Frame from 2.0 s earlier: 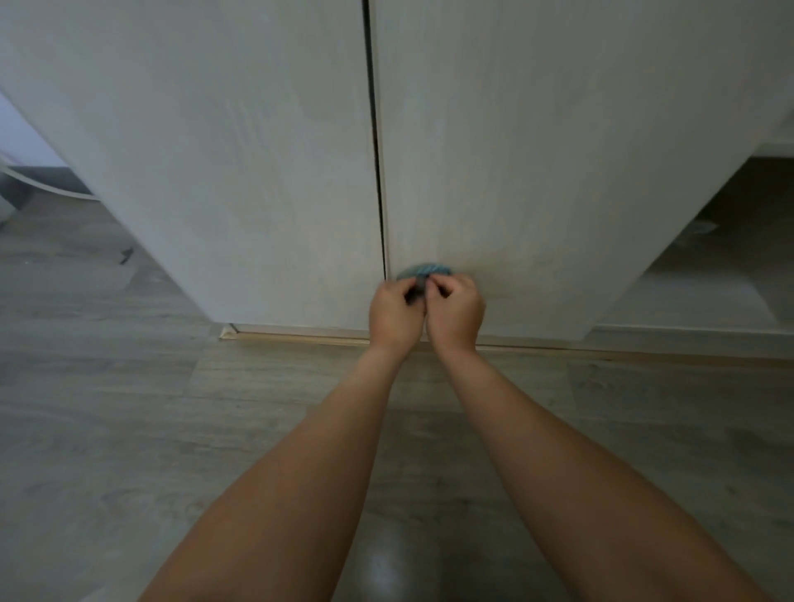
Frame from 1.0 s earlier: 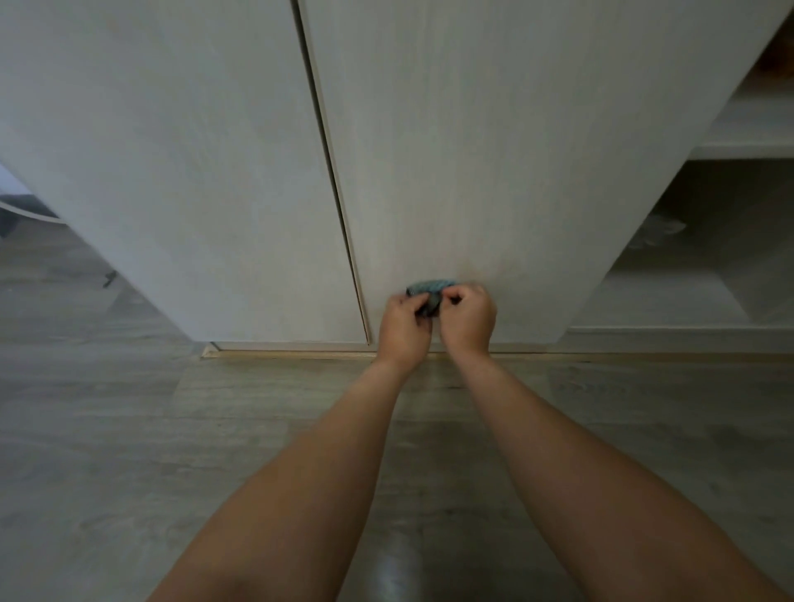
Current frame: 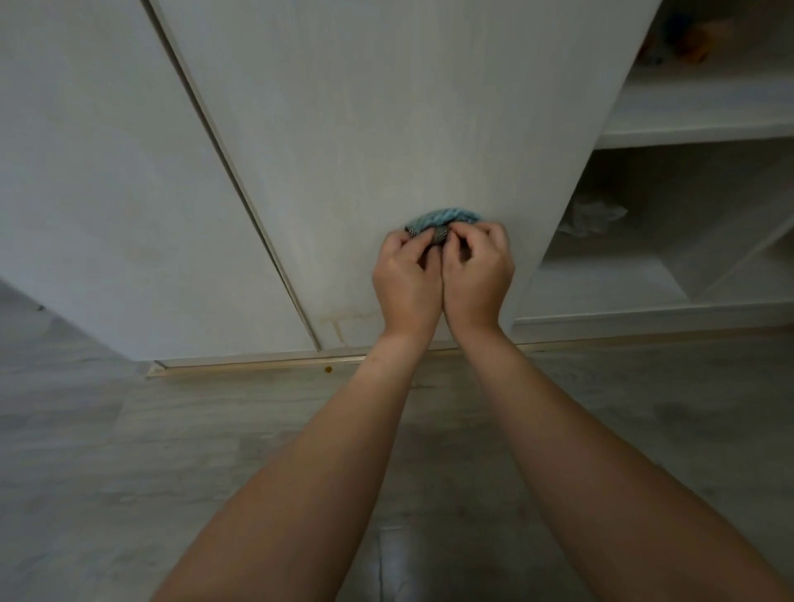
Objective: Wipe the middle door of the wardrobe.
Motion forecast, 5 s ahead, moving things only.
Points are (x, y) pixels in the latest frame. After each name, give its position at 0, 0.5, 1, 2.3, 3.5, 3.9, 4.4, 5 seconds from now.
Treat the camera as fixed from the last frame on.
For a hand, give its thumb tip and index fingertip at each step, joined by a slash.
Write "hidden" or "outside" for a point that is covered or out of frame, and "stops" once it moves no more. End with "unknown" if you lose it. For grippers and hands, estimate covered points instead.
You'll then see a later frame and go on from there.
blue-green scrubbing cloth: (442, 223) (512, 217) (525, 261) (322, 334) (387, 344) (417, 339) (451, 337) (495, 313)
left hand: (430, 245)/(430, 232) (497, 252)/(500, 236) (514, 282)/(514, 271) (316, 352)/(326, 341) (380, 356)/(386, 347) (410, 356)/(415, 344) (451, 358)/(454, 346) (488, 336)/(491, 320)
right hand: (459, 235)/(456, 228) (530, 225)/(525, 224) (539, 272)/(535, 267) (324, 345)/(317, 345) (396, 343)/(387, 350) (432, 328)/(423, 338) (453, 344)/(447, 343) (498, 329)/(494, 316)

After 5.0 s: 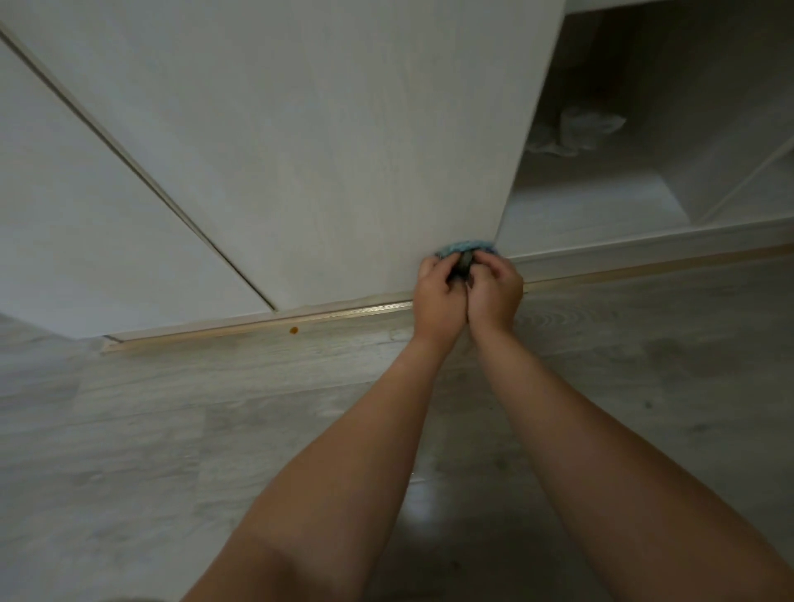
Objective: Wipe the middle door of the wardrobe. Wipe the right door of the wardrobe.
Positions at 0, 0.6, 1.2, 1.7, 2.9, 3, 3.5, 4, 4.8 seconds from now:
blue-green scrubbing cloth: (464, 256) (333, 287) (464, 273) hidden hidden hidden hidden hidden hidden
left hand: (457, 283)/(460, 265) (329, 310)/(336, 294) (452, 291)/(450, 279) unknown
right hand: (468, 274)/(463, 259) (345, 308)/(329, 294) (476, 270)/(473, 268) unknown

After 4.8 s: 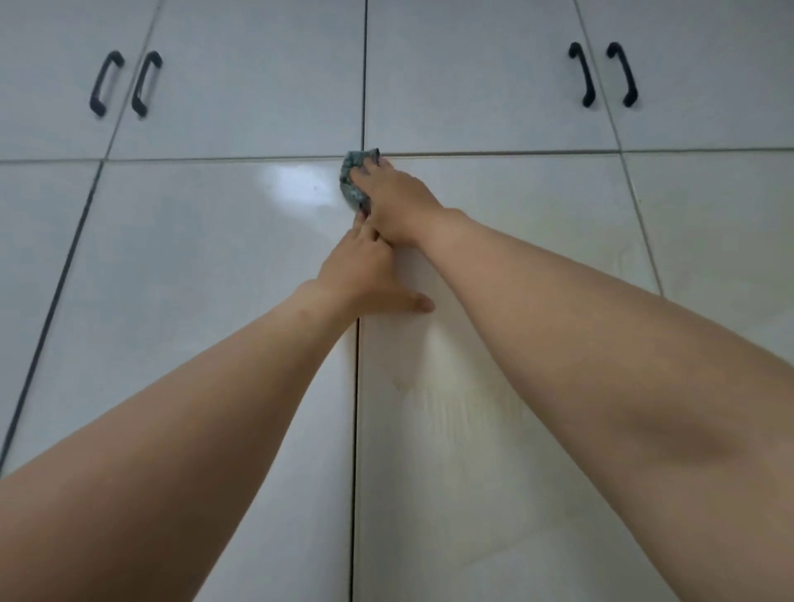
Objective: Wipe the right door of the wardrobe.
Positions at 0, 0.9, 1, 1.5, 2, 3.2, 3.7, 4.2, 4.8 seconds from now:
blue-green scrubbing cloth: (357, 177) (540, 174) (458, 203) (435, 227) (356, 218) (478, 246) (543, 264) (381, 225) (355, 311)
left hand: (436, 301)/(389, 206) (454, 301)/(381, 210) (454, 302)/(381, 208) (432, 328)/(356, 233) (422, 333)/(360, 233) (492, 341)/(417, 244) (494, 328)/(408, 250) (403, 366)/(322, 288) (389, 358)/(322, 289)
right hand: (370, 202)/(355, 163) (550, 206)/(558, 164) (480, 228)/(471, 188) (459, 245)/(447, 218) (368, 234)/(351, 208) (494, 261)/(485, 232) (563, 281)/(555, 257) (392, 232)/(388, 222) (372, 331)/(363, 314)

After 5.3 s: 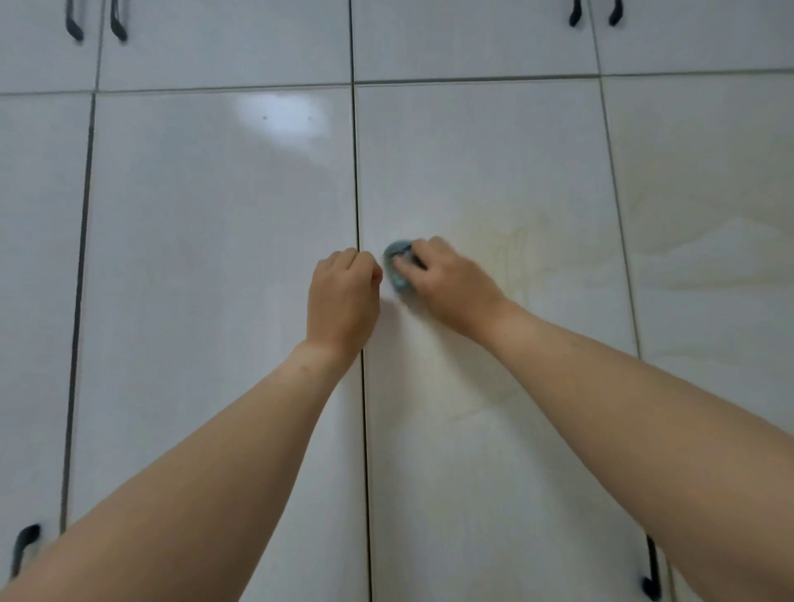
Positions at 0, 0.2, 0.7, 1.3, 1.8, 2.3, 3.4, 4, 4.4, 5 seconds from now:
blue-green scrubbing cloth: (401, 264) (455, 210) (463, 263) (598, 267) (396, 256) (379, 335) (528, 328) (402, 295) (380, 319) (447, 353)
left hand: (360, 277)/(366, 281) (382, 277)/(365, 252) (456, 285)/(363, 238) (425, 287)/(349, 243) (409, 352)/(337, 276) (405, 355)/(334, 279) (473, 343)/(414, 295) (348, 375)/(340, 335) (342, 377)/(341, 337) (379, 400)/(357, 345)
right hand: (418, 271)/(412, 260) (464, 226)/(460, 205) (489, 278)/(474, 256) (606, 292)/(608, 261) (406, 277)/(398, 251) (397, 343)/(379, 330) (524, 334)/(525, 319) (416, 308)/(400, 284) (392, 324)/(380, 303) (453, 375)/(448, 335)

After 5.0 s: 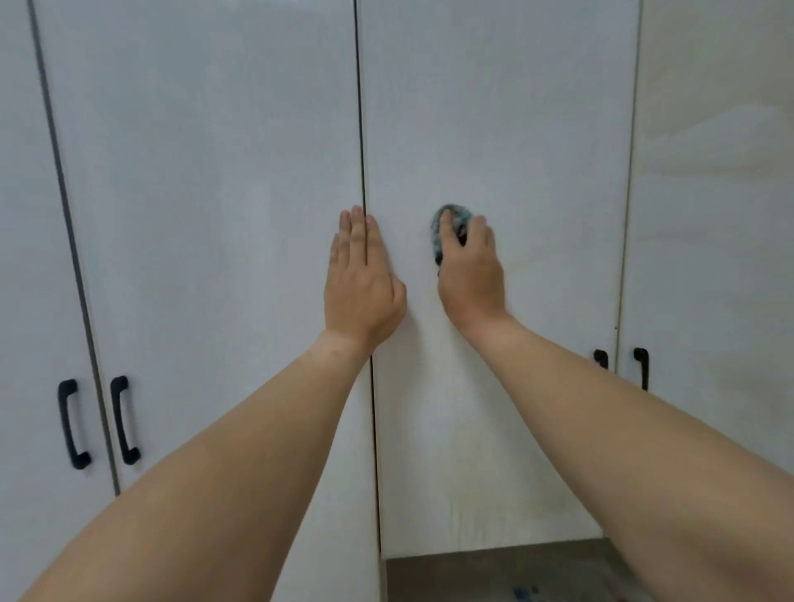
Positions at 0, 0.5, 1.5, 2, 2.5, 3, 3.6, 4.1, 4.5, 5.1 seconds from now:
blue-green scrubbing cloth: (449, 230) (474, 255) (551, 256) (381, 247) (481, 283) (614, 285) (581, 306) (377, 342) (496, 349) (600, 317)
left hand: (384, 272)/(362, 219) (472, 274)/(387, 226) (427, 312)/(363, 244) (416, 344)/(355, 268) (442, 333)/(366, 263) (494, 341)/(438, 263) (451, 368)/(389, 298) (349, 401)/(321, 343) (410, 418)/(376, 352) (524, 398)/(498, 328)
right hand: (453, 250)/(452, 212) (492, 279)/(480, 242) (549, 279)/(547, 254) (389, 255)/(385, 246) (503, 293)/(488, 275) (627, 306)/(625, 285) (588, 324)/(593, 304) (389, 353)/(381, 336) (496, 366)/(496, 347) (613, 333)/(610, 312)

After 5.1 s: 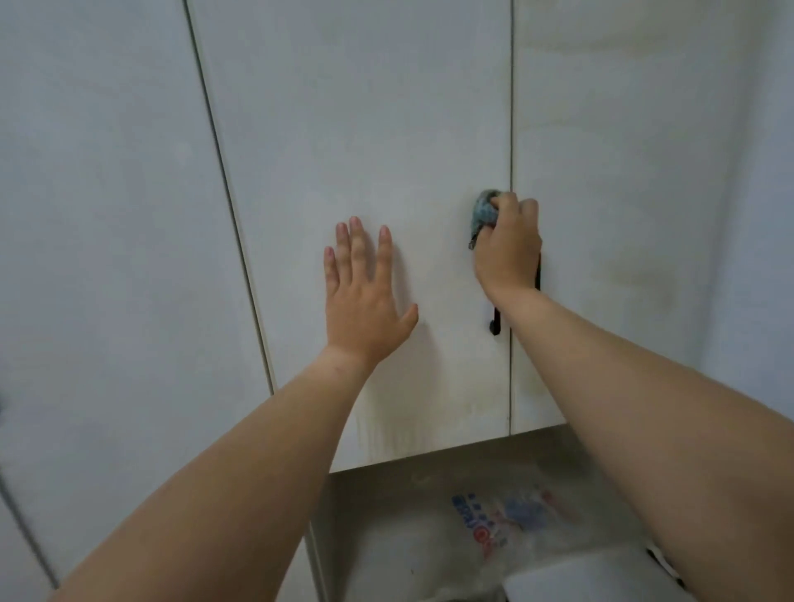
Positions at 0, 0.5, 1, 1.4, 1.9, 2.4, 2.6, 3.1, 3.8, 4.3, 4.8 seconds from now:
blue-green scrubbing cloth: (485, 213) (481, 234) (266, 241) (298, 320) (403, 375) (492, 358) (412, 394) (303, 340) (306, 460) (312, 492) (331, 454)
left hand: (412, 305)/(378, 232) (420, 301)/(383, 231) (229, 348)/(200, 287) (244, 375)/(215, 318) (368, 368)/(330, 311) (413, 362)/(382, 302) (389, 363)/(368, 303) (270, 407)/(244, 352) (254, 441)/(225, 385) (256, 455)/(232, 397) (324, 462)/(321, 461)
right hand: (498, 229)/(495, 207) (493, 258)/(489, 238) (277, 262)/(273, 236) (309, 338)/(305, 323) (415, 386)/(411, 369) (502, 372)/(500, 358) (422, 401)/(419, 396) (311, 349)/(308, 341) (321, 453)/(319, 446) (334, 477)/(331, 485) (337, 463)/(333, 453)

